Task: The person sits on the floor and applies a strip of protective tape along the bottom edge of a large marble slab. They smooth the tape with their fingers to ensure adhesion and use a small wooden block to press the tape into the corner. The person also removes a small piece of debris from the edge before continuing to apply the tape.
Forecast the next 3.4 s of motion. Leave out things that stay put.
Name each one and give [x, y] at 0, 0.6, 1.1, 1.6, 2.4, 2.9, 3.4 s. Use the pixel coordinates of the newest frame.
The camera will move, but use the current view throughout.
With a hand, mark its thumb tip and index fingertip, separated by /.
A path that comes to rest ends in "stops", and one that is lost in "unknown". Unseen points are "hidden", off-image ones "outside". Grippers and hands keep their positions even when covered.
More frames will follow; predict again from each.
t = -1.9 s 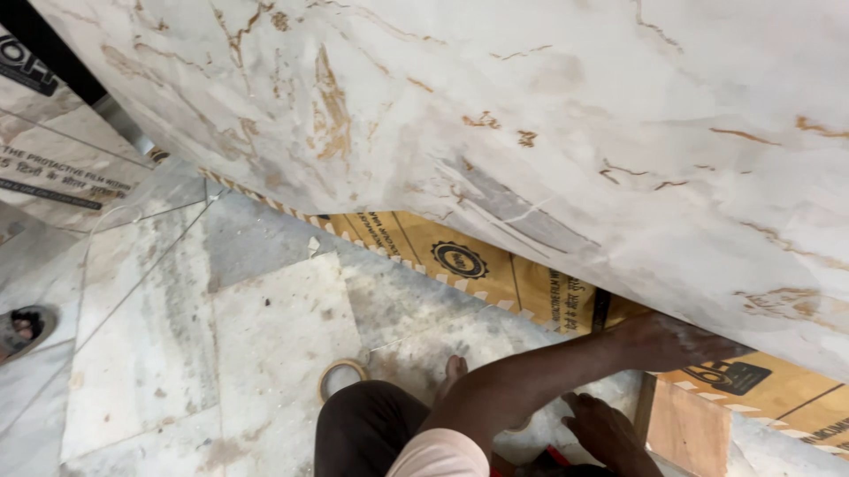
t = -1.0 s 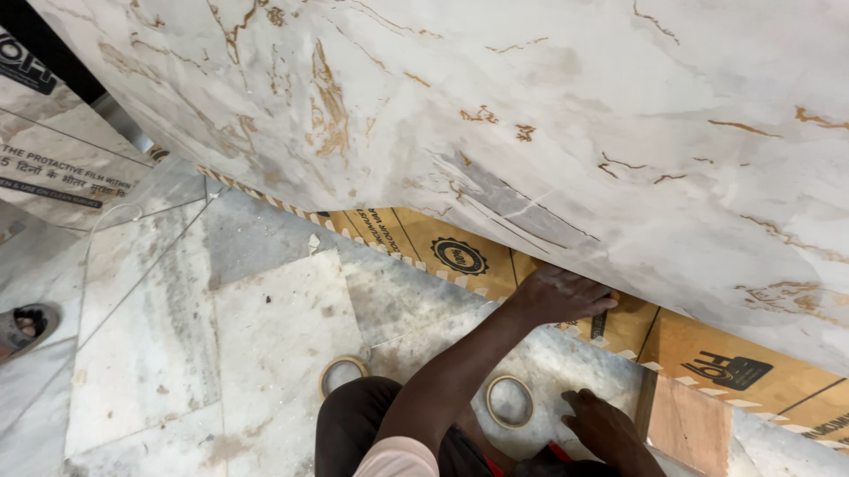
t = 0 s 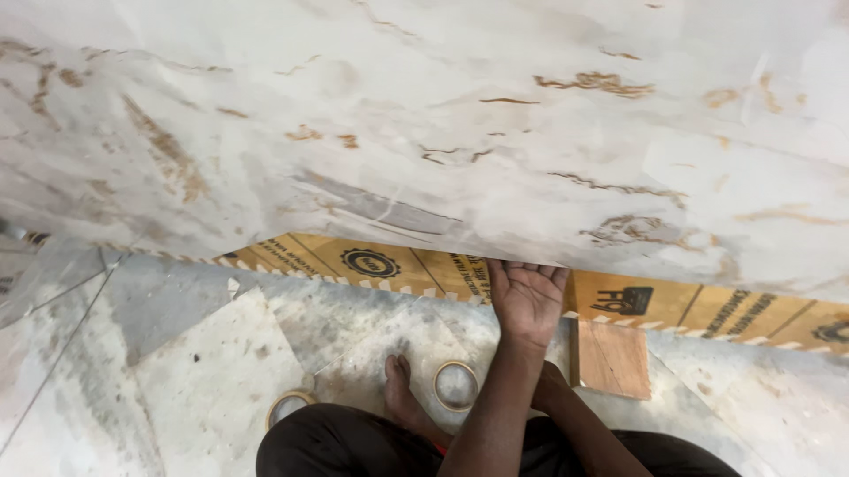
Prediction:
left hand: [486, 256]/[520, 234] [504, 256]/[534, 234] [548, 262]/[546, 245] [546, 261]/[544, 244] [539, 265]/[541, 247] [539, 261]/[545, 262] [528, 274]/[532, 268]
right hand: [506, 384]/[510, 370] [507, 382]/[513, 374] [505, 385]/[517, 379] [560, 302]/[554, 285] [591, 277]/[600, 250] [589, 274]/[589, 266] [573, 271]/[565, 274]

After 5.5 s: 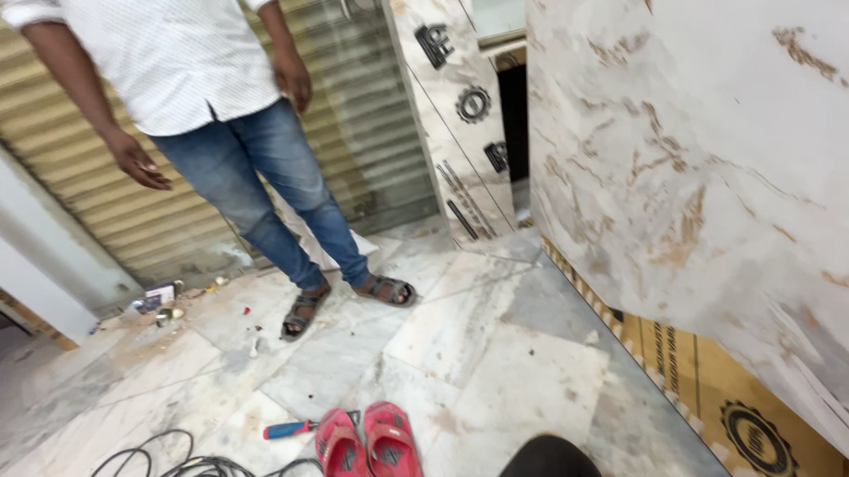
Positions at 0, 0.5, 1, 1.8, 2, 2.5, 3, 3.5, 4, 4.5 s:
left hand: [659, 410]/[667, 409] [590, 369]/[596, 365] [782, 422]/[793, 421] outside outside outside outside outside outside outside

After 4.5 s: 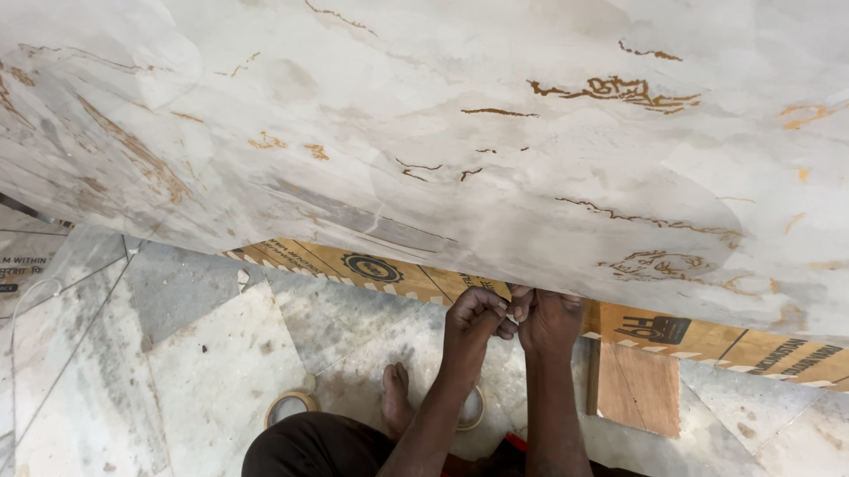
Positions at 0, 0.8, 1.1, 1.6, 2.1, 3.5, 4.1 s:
left hand: [499, 308]/[502, 308] [511, 298]/[511, 292] [545, 282]/[543, 285] [559, 286]/[558, 281] [556, 283]/[541, 258] [566, 288]/[566, 282] [581, 307]/[582, 292]
right hand: [546, 274]/[533, 280] [573, 287]/[564, 286] [589, 310]/[609, 275] [594, 306]/[610, 274] [598, 292]/[598, 275] [616, 302]/[618, 283] [620, 301]/[615, 286]

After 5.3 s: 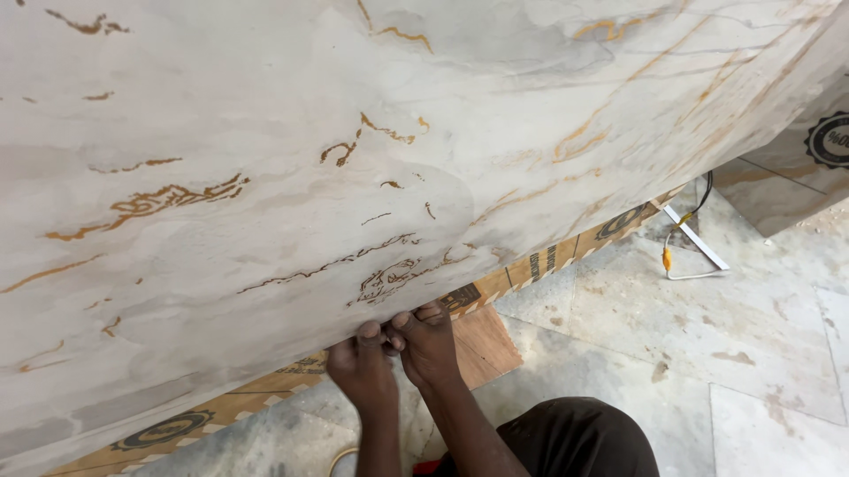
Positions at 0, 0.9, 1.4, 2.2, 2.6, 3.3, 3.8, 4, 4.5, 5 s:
left hand: [367, 316]/[370, 313] [376, 317]/[372, 316] [377, 313]/[379, 316] [369, 317]/[386, 324] [382, 307]/[390, 313] [380, 320]/[384, 317] [388, 315]/[387, 314] [377, 314]/[385, 322] [400, 366]/[407, 359] [403, 327]/[411, 316]
right hand: [400, 311]/[395, 302] [404, 310]/[400, 287] [409, 307]/[401, 294] [404, 305]/[399, 300] [410, 299]/[407, 299] [398, 301]/[397, 307] [398, 321]/[394, 321] [393, 327]/[393, 326] [421, 296]/[418, 289] [431, 300]/[427, 303]

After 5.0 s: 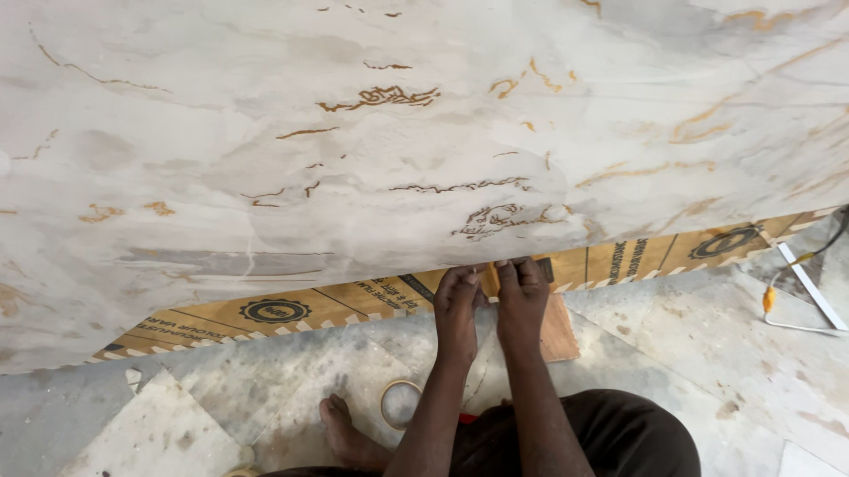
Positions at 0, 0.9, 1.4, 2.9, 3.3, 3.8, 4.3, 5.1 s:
thin pale debris scraps: hidden [452, 309] [405, 303] [406, 313] hidden hidden hidden hidden
left hand: [473, 276]/[482, 270] [434, 295]/[444, 296] [410, 313]/[414, 289] [388, 298]/[409, 295] [403, 278]/[407, 266] [411, 275]/[410, 266] [425, 268]/[427, 261] [419, 262]/[429, 271]
right hand: [504, 260]/[499, 262] [446, 315]/[445, 296] [461, 265]/[476, 225] [450, 266]/[459, 238] [452, 264]/[449, 248] [453, 262]/[450, 249] [451, 264]/[444, 261] [443, 266]/[441, 265]

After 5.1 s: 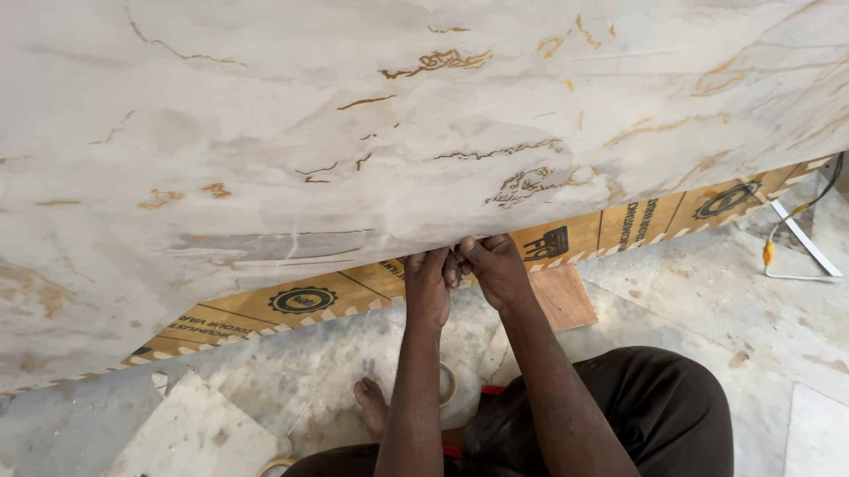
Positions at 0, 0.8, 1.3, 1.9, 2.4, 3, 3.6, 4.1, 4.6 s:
thin pale debris scraps: hidden hidden hidden [434, 281] [427, 300] [415, 295] stops
left hand: [443, 240]/[453, 247] [445, 240]/[447, 241] [439, 248]/[441, 242] [396, 262]/[432, 244] [372, 287]/[425, 256] [362, 277]/[416, 253] [363, 270]/[412, 252] [362, 274]/[411, 254] [367, 276]/[413, 258]
right hand: [467, 240]/[463, 241] [465, 244]/[460, 243] [464, 241]/[458, 244] [454, 270]/[453, 262] [460, 280]/[456, 268] [461, 237]/[454, 212] [478, 226]/[454, 213] [479, 231]/[465, 213] [468, 233]/[461, 213]

